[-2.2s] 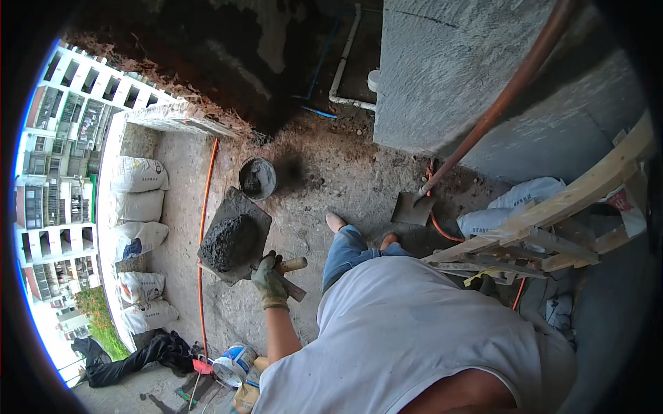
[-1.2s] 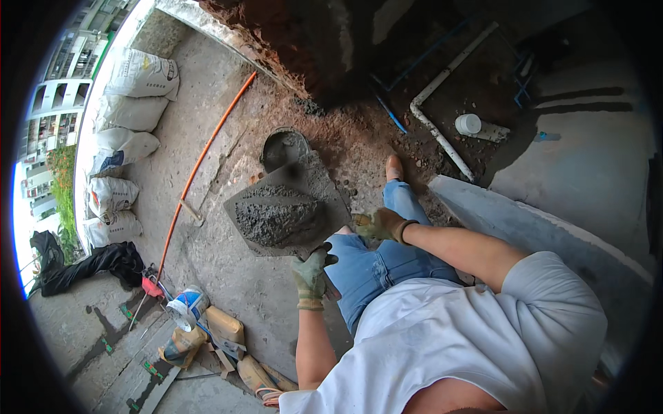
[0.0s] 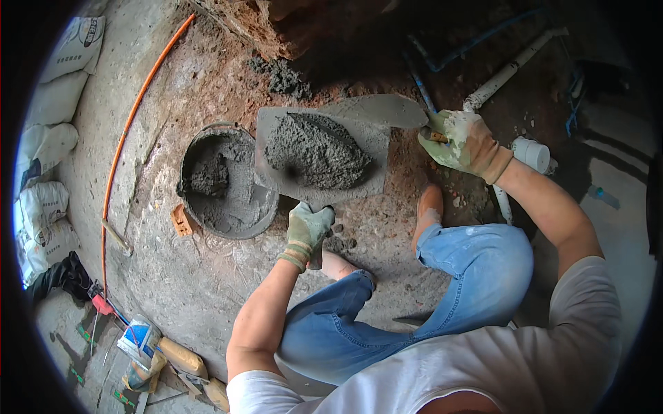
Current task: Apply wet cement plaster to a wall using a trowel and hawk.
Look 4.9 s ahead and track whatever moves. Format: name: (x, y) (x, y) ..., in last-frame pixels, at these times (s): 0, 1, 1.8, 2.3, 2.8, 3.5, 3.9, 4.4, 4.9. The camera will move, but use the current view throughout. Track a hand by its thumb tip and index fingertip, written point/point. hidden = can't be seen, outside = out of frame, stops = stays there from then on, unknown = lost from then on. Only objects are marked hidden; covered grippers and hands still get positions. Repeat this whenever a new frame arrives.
plastering hawk (mortar board): (321, 155) (331, 157) (339, 182) (340, 180) (342, 172) (343, 166) (338, 148) (335, 145) (335, 155)
steel trowel with wooden handle: (388, 113) (381, 122) (327, 84) (327, 75) (344, 42) (348, 46) (366, 105) (402, 112) (374, 106)
left hand: (330, 210)/(327, 214) (324, 205)/(319, 204) (329, 223)/(330, 222) (331, 224)/(330, 223) (334, 219)/(333, 216) (337, 214)/(334, 211) (335, 198)/(331, 196) (331, 197)/(328, 194) (329, 201)/(326, 202)
right hand: (426, 142)/(425, 128) (414, 139)/(414, 132) (340, 129)/(343, 120) (343, 116)/(346, 107) (387, 41)/(397, 31) (385, 53)/(390, 42) (396, 136)/(397, 124) (433, 125)/(426, 112) (397, 118)/(397, 108)

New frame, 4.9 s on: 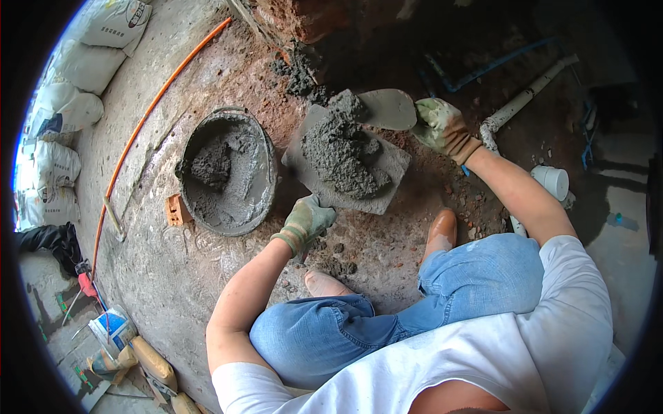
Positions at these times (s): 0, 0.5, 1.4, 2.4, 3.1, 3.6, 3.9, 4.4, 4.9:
plastering hawk (mortar board): (345, 162) (344, 168) (348, 177) (344, 180) (342, 179) (342, 177) (340, 177) (341, 179) (343, 172)
steel trowel with wooden handle: (390, 110) (349, 66) (310, 68) (330, 63) (355, 48) (356, 64) (350, 48) (365, 60) (374, 44)
left hand: (333, 212)/(329, 213) (329, 220)/(328, 219) (332, 227)/(330, 226) (330, 228)/(328, 229) (332, 228)/(330, 226) (333, 227)/(331, 225) (330, 227)/(329, 225) (331, 228)/(330, 227) (333, 219)/(331, 218)
right hand: (413, 124)/(413, 114) (379, 79)/(390, 80) (311, 106)/(319, 105) (338, 107)/(343, 106) (390, 60)/(396, 47) (386, 80)/(391, 67) (384, 59)/(391, 47) (390, 71)/(392, 58) (410, 47)/(412, 36)

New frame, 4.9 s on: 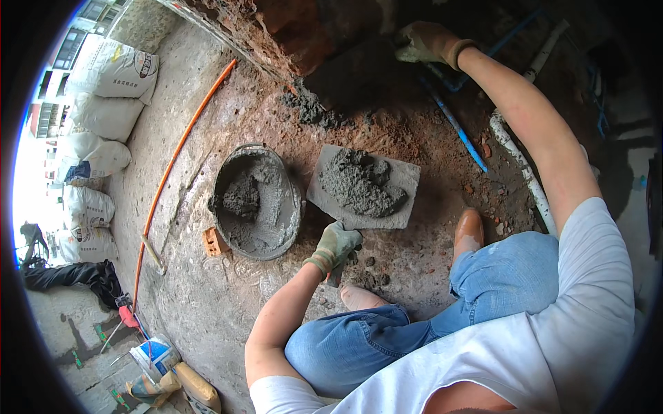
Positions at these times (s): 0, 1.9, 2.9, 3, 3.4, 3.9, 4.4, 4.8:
plastering hawk (mortar board): (364, 188) (352, 154) (337, 129) (341, 131) (352, 134) (345, 135) (356, 143) (378, 152)
steel trowel with wooden handle: (368, 62) (385, 121) (344, 16) (355, 27) (363, 10) (374, 93) (366, 121) (371, 82)
left hand: (360, 234)/(358, 234) (354, 209)/(351, 209) (353, 186)/(346, 187) (355, 188)/(348, 189) (366, 189)/(360, 190) (358, 189)/(354, 189) (363, 199)/(361, 202) (370, 207)/(363, 206)
right hand: (401, 58)/(401, 46) (420, 131)/(411, 116) (390, 13)/(391, 10) (395, 31)/(398, 18) (401, 15)/(403, 12) (404, 113)/(413, 105) (405, 140)/(411, 131) (396, 84)/(400, 67)

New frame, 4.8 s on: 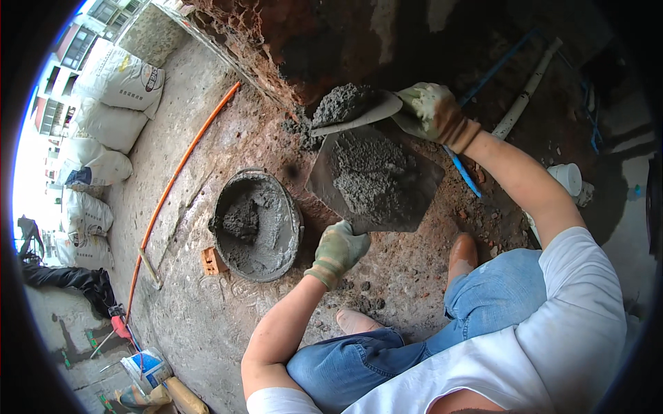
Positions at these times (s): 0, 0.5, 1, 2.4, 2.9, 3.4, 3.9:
plastering hawk (mortar board): (374, 181) (348, 168) (346, 178) (356, 183) (370, 218) (358, 212) (355, 215)
steel trowel with wooden handle: (368, 114) (356, 55) (357, 80) (384, 172) (366, 140) (351, 106) (357, 125)
left hand: (366, 234)/(359, 232) (362, 220)/(362, 224) (356, 229)/(354, 229) (353, 237)/(352, 243) (361, 265)/(360, 266) (359, 257)/(358, 257) (356, 258)/(354, 258)
right hand: (391, 115)/(395, 99) (381, 37)/(381, 35) (388, 77)/(393, 65) (415, 181)/(417, 163) (385, 140)/(385, 124) (375, 95)/(377, 84) (385, 119)/(391, 111)

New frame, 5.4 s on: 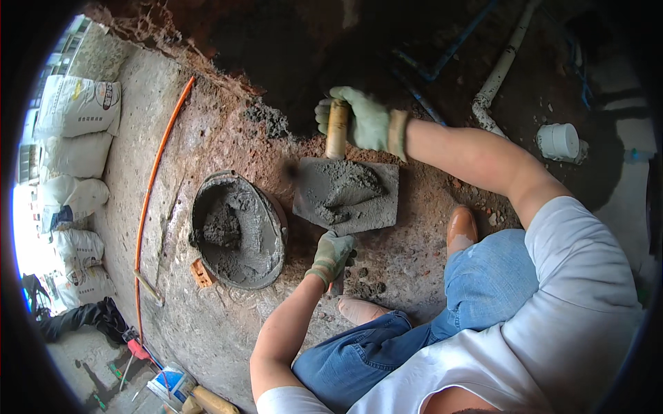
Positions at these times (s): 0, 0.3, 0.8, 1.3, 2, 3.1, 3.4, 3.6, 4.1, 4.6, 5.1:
plastering hawk (mortar board): (345, 195) (338, 184) (344, 201) (339, 195) (340, 198) (332, 177) (321, 160) (324, 162) (317, 163) (330, 173) (336, 183)
steel trowel with wooden handle: (336, 112) (359, 162) (307, 151) (292, 141) (297, 166) (346, 198) (367, 156) (362, 186) (335, 167) (342, 163) (375, 137)
left hand: (352, 239)/(349, 239) (351, 223)/(348, 223) (352, 244)/(349, 245) (352, 237)/(349, 238) (352, 235)/(349, 235) (351, 223)/(347, 223) (343, 214)/(341, 217) (348, 215)/(349, 212) (347, 219)/(344, 221) (353, 226)/(351, 228) (346, 237)/(344, 237)
right hand: (333, 91)/(325, 101) (375, 180)/(384, 189) (299, 142)/(299, 150) (285, 136)/(286, 151) (297, 157)/(302, 177) (353, 188)/(362, 210) (403, 183)/(405, 168) (411, 188)/(409, 170) (388, 193)/(388, 178) (378, 194)/(385, 193) (408, 163)/(425, 158)

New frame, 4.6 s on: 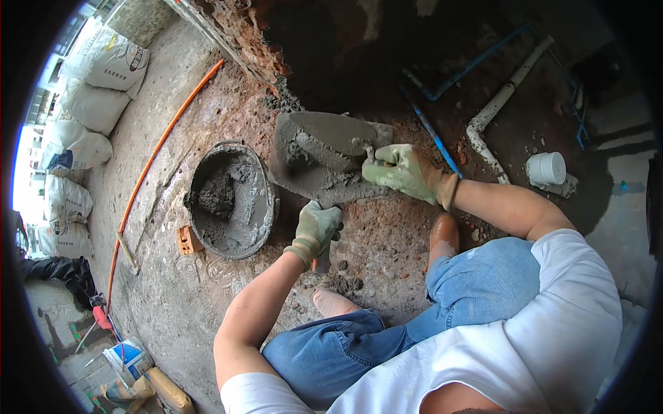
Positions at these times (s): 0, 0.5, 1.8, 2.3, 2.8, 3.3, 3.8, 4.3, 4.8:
plastering hawk (mortar board): (327, 161) (331, 173) (318, 133) (322, 153) (310, 126) (314, 127) (309, 132) (308, 136) (322, 139)
steel trowel with wooden handle: (340, 143) (372, 131) (363, 126) (302, 74) (302, 13) (296, 28) (283, 3) outside (326, 25)
left hand: (340, 213)/(338, 215) (332, 224)/(330, 224) (321, 197)/(321, 200) (325, 214)/(324, 219) (331, 181)/(327, 182) (338, 182)/(332, 182) (329, 187)/(323, 189) (325, 193)/(321, 193) (338, 196)/(331, 195)
right hand: (367, 173)/(374, 176) (398, 156)/(413, 155) (407, 139)/(406, 115) (348, 91)/(337, 66) (338, 20)/(338, 27) (333, 53)/(353, 49) (327, 17)/(350, 13) outside (361, 18)/(368, 13)

